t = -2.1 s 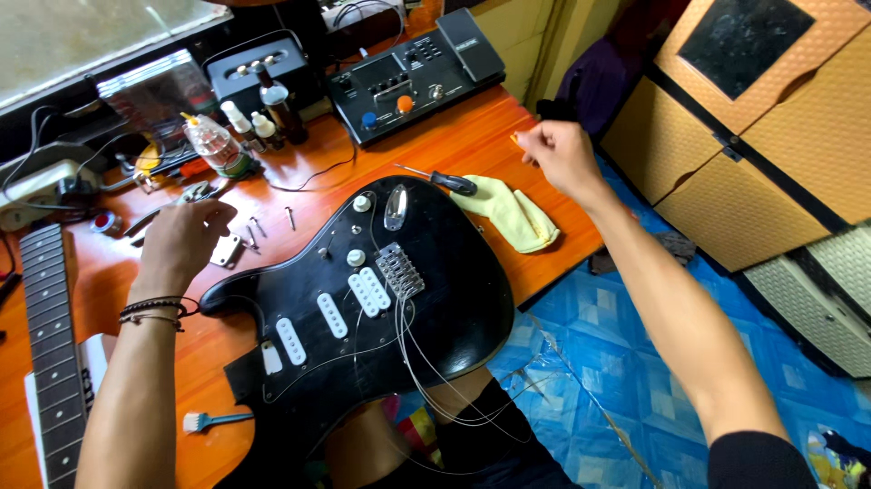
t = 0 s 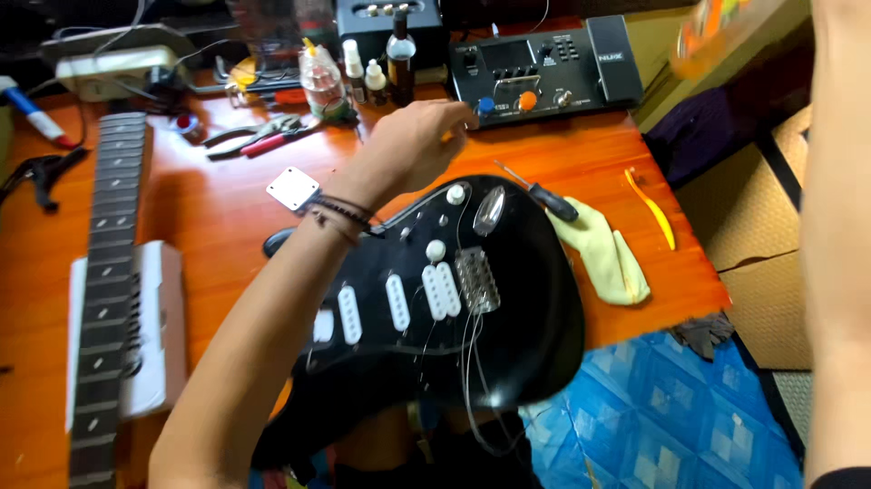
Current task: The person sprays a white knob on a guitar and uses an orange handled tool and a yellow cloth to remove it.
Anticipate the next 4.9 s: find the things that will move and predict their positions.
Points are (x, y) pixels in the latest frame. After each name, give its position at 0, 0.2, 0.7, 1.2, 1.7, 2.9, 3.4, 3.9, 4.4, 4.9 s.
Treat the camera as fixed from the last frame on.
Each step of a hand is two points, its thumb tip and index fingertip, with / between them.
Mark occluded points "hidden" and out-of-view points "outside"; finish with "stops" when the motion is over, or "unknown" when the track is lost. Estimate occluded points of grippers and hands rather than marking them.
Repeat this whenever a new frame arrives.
spray bottle with white and red trigger: hidden (716, 108) (593, 248) (608, 261) (592, 276) (616, 154) (578, 105) stops
left hand: (460, 125)/(468, 132) (391, 196)/(409, 187) (406, 309)/(398, 269) (354, 294)/(383, 268) (379, 277)/(392, 263) (477, 200)/(446, 206) (478, 202)/(443, 206) (469, 205)/(444, 196) (473, 195)/(446, 203) (471, 192)/(447, 200)

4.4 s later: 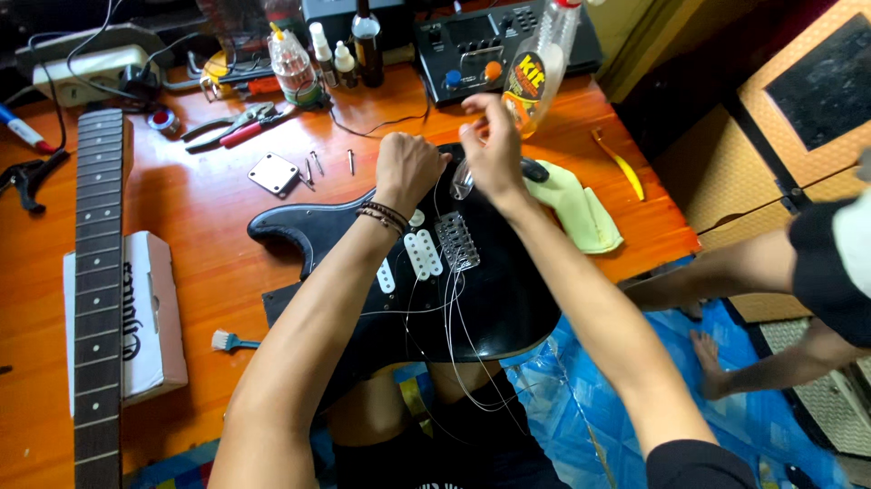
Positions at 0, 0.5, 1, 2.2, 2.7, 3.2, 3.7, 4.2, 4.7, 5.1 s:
left hand: (446, 160)/(421, 170) (444, 157)/(421, 167) (431, 139)/(408, 160) (421, 176)/(421, 174) (419, 176)/(429, 146) (434, 173)/(432, 159) (448, 170)/(432, 156) (446, 164)/(426, 153) (450, 145)/(439, 149) (457, 160)/(438, 151)
right hand: (464, 127)/(464, 103) (447, 145)/(439, 143) (447, 150)/(440, 144) (419, 159)/(447, 165) (543, 151)/(545, 150) (524, 182)/(528, 164) (525, 185)/(529, 162) (281, 99)/(276, 91) (261, 83)/(265, 92) (258, 83)/(260, 81)

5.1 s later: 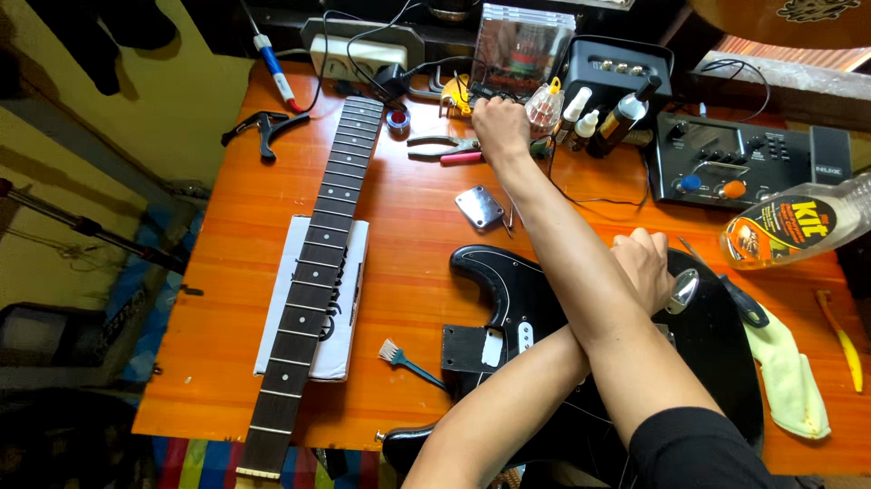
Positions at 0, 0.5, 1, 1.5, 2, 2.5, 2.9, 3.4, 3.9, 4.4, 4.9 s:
orange handled screwdriver: hidden hidden (735, 264) (721, 306) (725, 312) (713, 315) (700, 311) (702, 312) (712, 307) (726, 284) (707, 276)
left hand: (666, 270)/(646, 253) (670, 277)/(655, 258) (642, 266)/(644, 249) (640, 273)/(645, 255) (649, 277)/(668, 262) (662, 276)/(667, 261) stops
right hand: (489, 118)/(490, 116) (489, 123)/(486, 127) (739, 256)/(715, 244) (745, 285)/(729, 295) (752, 293)/(730, 310) (720, 290)/(712, 312) (709, 289)/(703, 309) (715, 293)/(707, 313) (715, 277)/(715, 297) (714, 252)/(724, 278) (705, 249)/(708, 264)

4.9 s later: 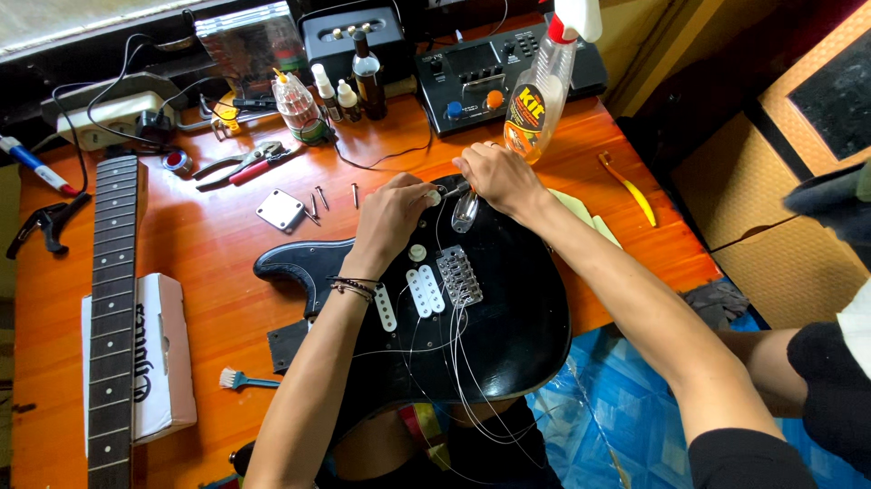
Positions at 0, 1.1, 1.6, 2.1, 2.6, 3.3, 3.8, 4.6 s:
orange handled screwdriver: (468, 183) (469, 184) (465, 217) (444, 229) (436, 232) (441, 225) (588, 224) (607, 221)
yellow cloth: (582, 216) (582, 216) (582, 216) (582, 216) (582, 216) (582, 216) (582, 216) (602, 279)
right hand: (456, 163)/(474, 173) (452, 160)/(479, 166) (460, 232)/(466, 215) (440, 237)/(452, 217) (434, 239)/(449, 221) (438, 237)/(457, 216) (564, 234)/(586, 223) (582, 238)/(599, 240)

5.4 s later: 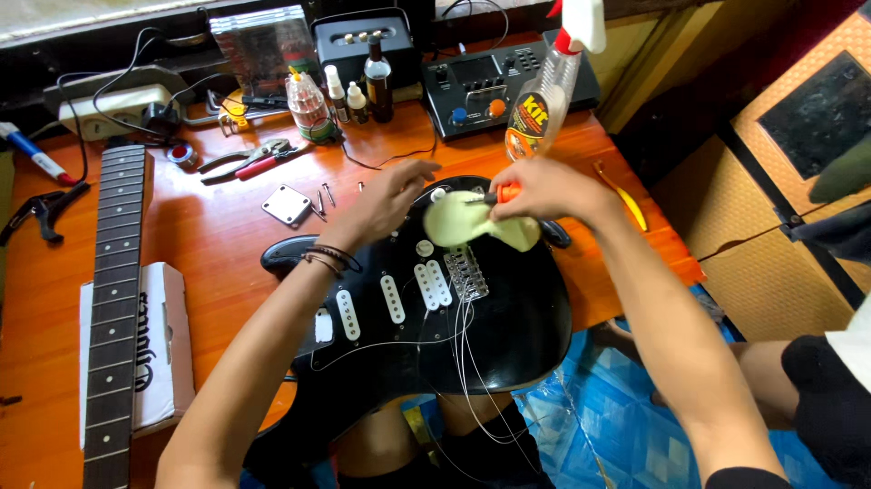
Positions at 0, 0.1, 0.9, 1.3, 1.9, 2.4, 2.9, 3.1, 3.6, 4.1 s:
orange handled screwdriver: (502, 196) (498, 195) (470, 214) (459, 214) (455, 220) stops
yellow cloth: (476, 221) (483, 221) (488, 206) (485, 206) (494, 209) stops
left hand: (422, 184)/(440, 174) (427, 195)/(440, 185) (459, 253)/(448, 228) (456, 251)/(443, 224) (438, 233)/(442, 221) (438, 211)/(425, 189) stops
right hand: (490, 223)/(498, 213) (480, 220)/(494, 212) (465, 224)/(468, 209) (467, 224)/(463, 210) (458, 229)/(464, 219) (456, 232)/(463, 219) (459, 231)/(455, 218) (456, 235)/(457, 226) (458, 228)/(458, 214) (462, 232)/(466, 229)

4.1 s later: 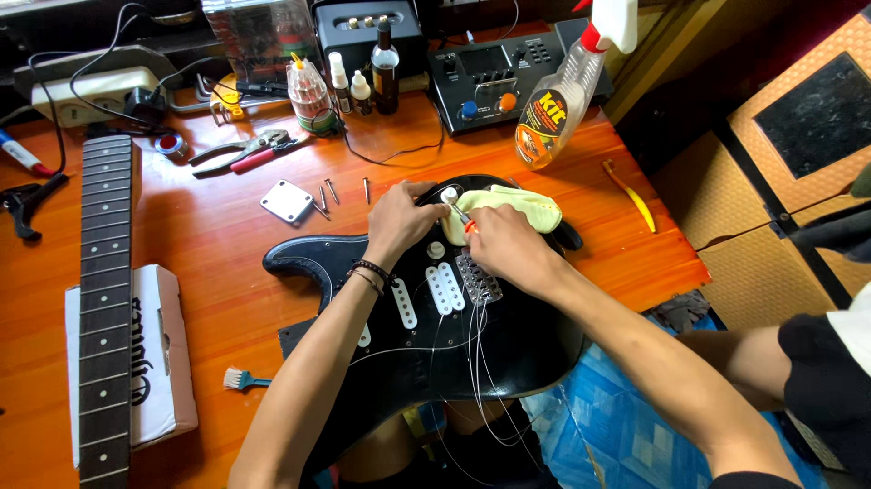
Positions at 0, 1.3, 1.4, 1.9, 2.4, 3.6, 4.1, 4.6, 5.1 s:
orange handled screwdriver: (470, 225) (500, 206) (504, 198) (503, 205) (497, 210) (494, 223) (499, 223) stops
yellow cloth: (506, 208) (479, 214) (483, 210) (487, 208) (503, 197) (501, 198) (487, 218) stops
left hand: (447, 211)/(433, 183) (447, 207)/(455, 185) (448, 200)/(456, 188) (467, 206)/(455, 183) (466, 203)/(436, 191) (452, 190)/(431, 183) (417, 193)/(419, 176) (471, 232)/(422, 192) (471, 232)/(426, 198)
right hand: (474, 235)/(477, 231) (498, 212)/(497, 200) (503, 205)/(502, 193) (504, 215)/(500, 196) (489, 224)/(493, 202) (480, 225)/(490, 205) (450, 192)/(467, 184) (440, 201)/(460, 189) (442, 215)/(447, 193)

